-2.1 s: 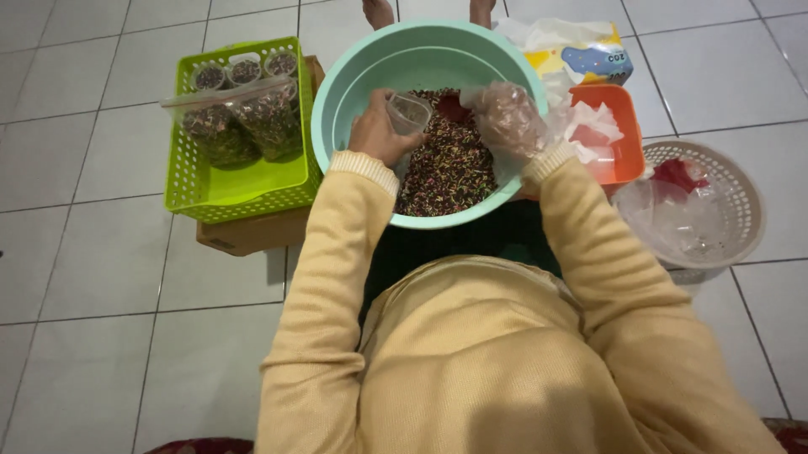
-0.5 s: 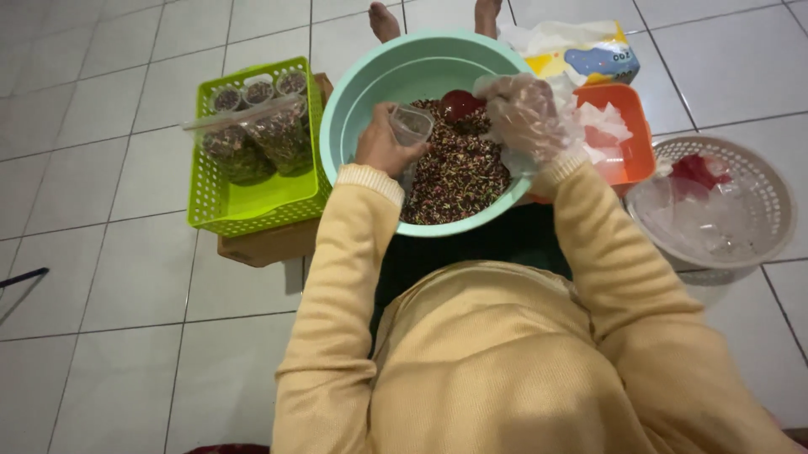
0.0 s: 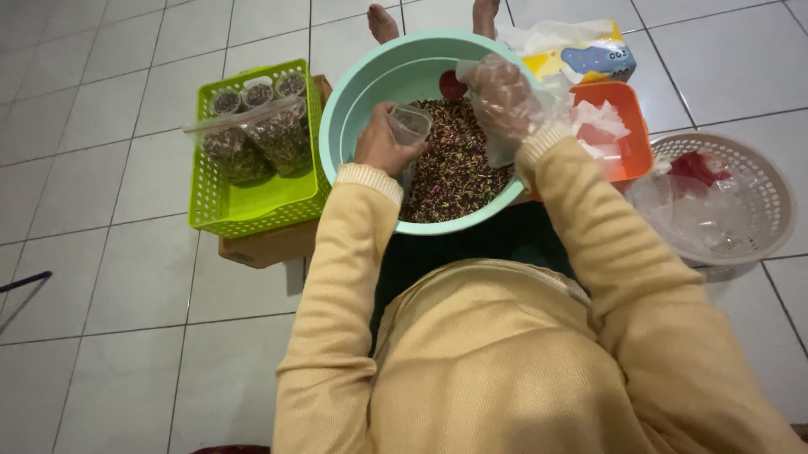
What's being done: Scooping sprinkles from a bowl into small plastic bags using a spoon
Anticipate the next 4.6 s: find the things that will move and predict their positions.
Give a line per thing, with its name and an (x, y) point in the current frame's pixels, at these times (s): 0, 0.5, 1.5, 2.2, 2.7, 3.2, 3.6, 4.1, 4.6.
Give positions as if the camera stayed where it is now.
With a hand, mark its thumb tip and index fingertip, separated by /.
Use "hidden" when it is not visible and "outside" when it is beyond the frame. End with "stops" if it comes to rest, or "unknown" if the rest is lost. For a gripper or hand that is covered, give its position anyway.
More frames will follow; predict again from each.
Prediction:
red plastic spoon: (456, 84) (462, 105) (428, 94) (456, 119) (450, 94) (448, 120) (431, 97) (459, 122) (433, 93)
right hand: (494, 73)/(485, 77) (535, 116)/(505, 89) (465, 89)/(445, 83) (506, 122)/(487, 102) (491, 87)/(470, 90) (502, 113)/(474, 107) (480, 100)/(458, 89) (488, 109)/(471, 113) (476, 89)/(457, 94)

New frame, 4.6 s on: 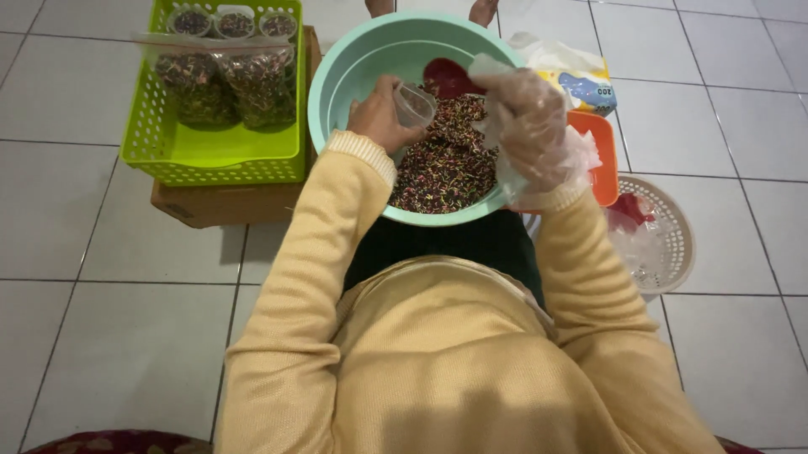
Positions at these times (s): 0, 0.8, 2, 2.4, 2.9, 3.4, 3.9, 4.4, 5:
red plastic spoon: (452, 79) (465, 108) (459, 100) (435, 71) (450, 116) (466, 101) (459, 89) (476, 106) (466, 105)
small clear plastic bag: (413, 108) (412, 110) (403, 110) (396, 108) (394, 114) (394, 114) (397, 112) (397, 113) (405, 106)
right hand: (496, 87)/(477, 86) (499, 104)/(488, 99) (488, 97)/(472, 95) (474, 100)/(465, 86) (461, 103)/(457, 111) (498, 99)/(482, 89) (498, 92)/(483, 97) (527, 106)/(501, 96) (507, 103)/(487, 96)

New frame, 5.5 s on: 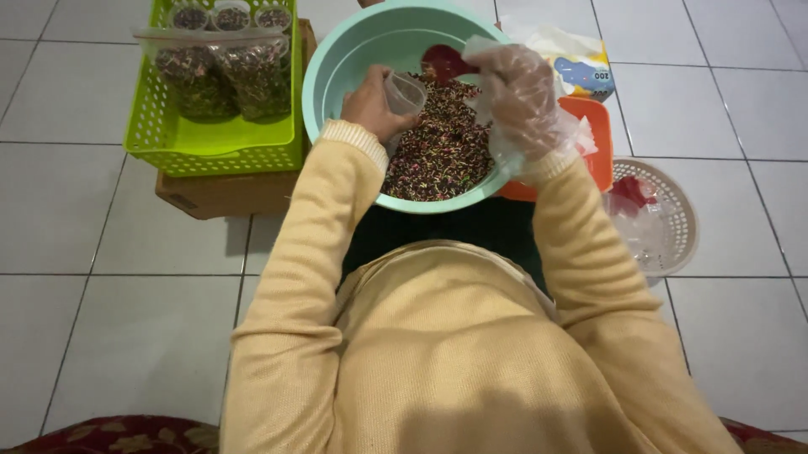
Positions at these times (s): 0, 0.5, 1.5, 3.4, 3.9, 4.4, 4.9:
red plastic spoon: (449, 63) (457, 59) (451, 118) (457, 89) (450, 75) (450, 101) (432, 71)
right hand: (488, 66)/(486, 78) (477, 53)/(470, 66) (496, 102)/(487, 107) (490, 85)/(472, 84) (485, 79)/(469, 76) (475, 96)/(459, 100) (477, 77)/(456, 65)

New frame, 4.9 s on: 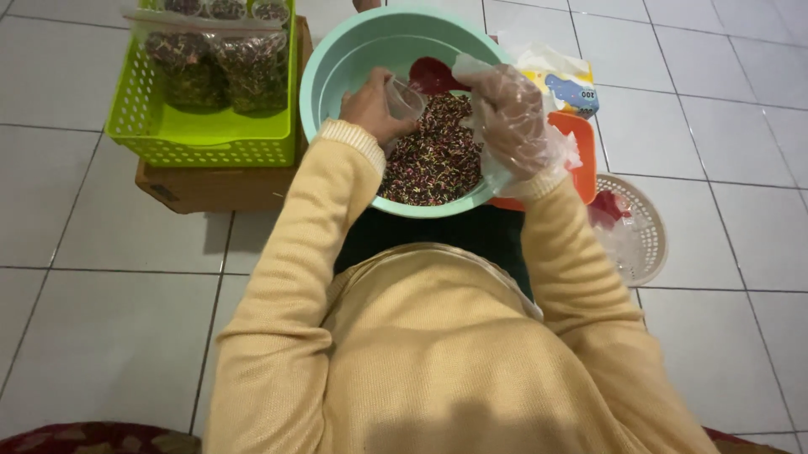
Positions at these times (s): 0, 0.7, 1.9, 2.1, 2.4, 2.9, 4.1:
red plastic spoon: (438, 77) (457, 82) (452, 119) (451, 115) (448, 123) (451, 127) hidden
small clear plastic bag: (404, 103) (397, 107) (379, 116) (380, 112) (372, 121) (369, 117) (338, 38)
left hand: (417, 129)/(393, 82) (410, 131)/(389, 84) (393, 127)/(374, 98) (386, 121)/(375, 105) (363, 113)/(360, 110) (349, 106)/(350, 108) (322, 41)/(331, 22)
right hand: (481, 86)/(462, 73) (492, 85)/(474, 78) (464, 129)/(467, 149) (472, 123)/(477, 135) (482, 131)/(491, 131) (463, 145)/(467, 126) (401, 111)/(370, 102)

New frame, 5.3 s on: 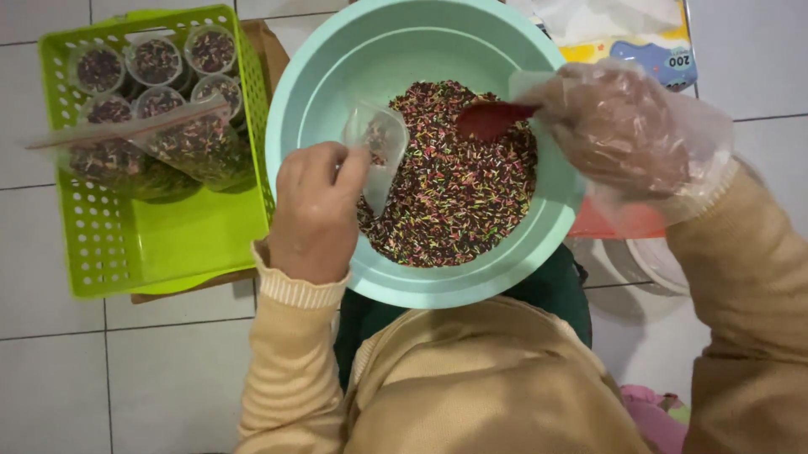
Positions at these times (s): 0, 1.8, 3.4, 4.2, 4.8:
red plastic spoon: (497, 119) (487, 159) (491, 148) (446, 139) (426, 164)
small clear plastic bag: (377, 151) (404, 155) (394, 156) (400, 154) (400, 176)
left hand: (348, 164)/(362, 157) (386, 150)/(393, 139) (381, 150)/(386, 143) (375, 155)/(388, 147) (386, 158)/(401, 145)
right hand: (572, 87)/(548, 91) (548, 173)/(524, 145) (517, 123)/(507, 133) (488, 139)/(484, 135) (448, 187)/(441, 137)

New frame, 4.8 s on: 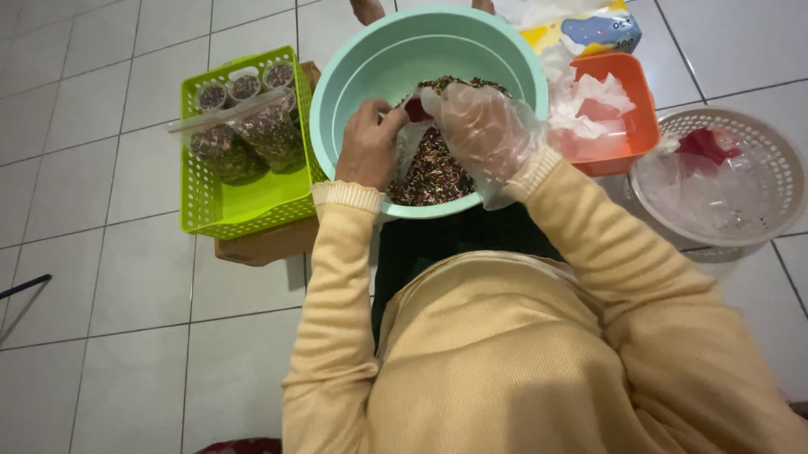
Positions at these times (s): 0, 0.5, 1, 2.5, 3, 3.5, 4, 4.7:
red plastic spoon: (418, 110) (449, 88) (477, 107) (465, 110) (463, 90) (474, 104) (451, 82) (447, 87)
small clear plastic bag: (408, 139) (411, 127) (416, 123) (425, 121) (411, 129) stops
left hand: (397, 127)/(405, 111) (413, 132)/(403, 115) (418, 134)/(406, 120) (425, 129)/(411, 112) (414, 133)/(400, 120) (404, 138)/(394, 124) stops
right hand: (435, 124)/(426, 90) (493, 70)/(471, 71) (510, 88)/(489, 94) (475, 102)/(477, 92) (497, 78)/(484, 79) (510, 100)/(506, 88) (489, 73)/(486, 72) (485, 73)/(468, 85)

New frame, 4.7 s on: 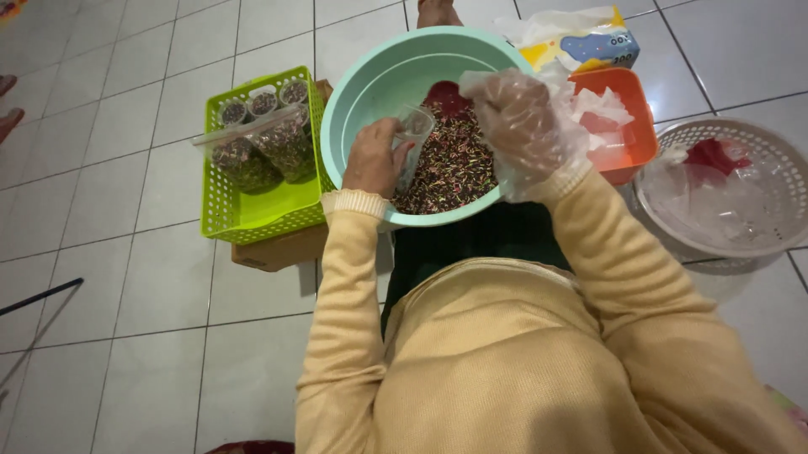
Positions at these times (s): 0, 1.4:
red plastic spoon: (448, 97) (464, 99)
right hand: (484, 84)/(468, 95) (490, 84)/(502, 82)

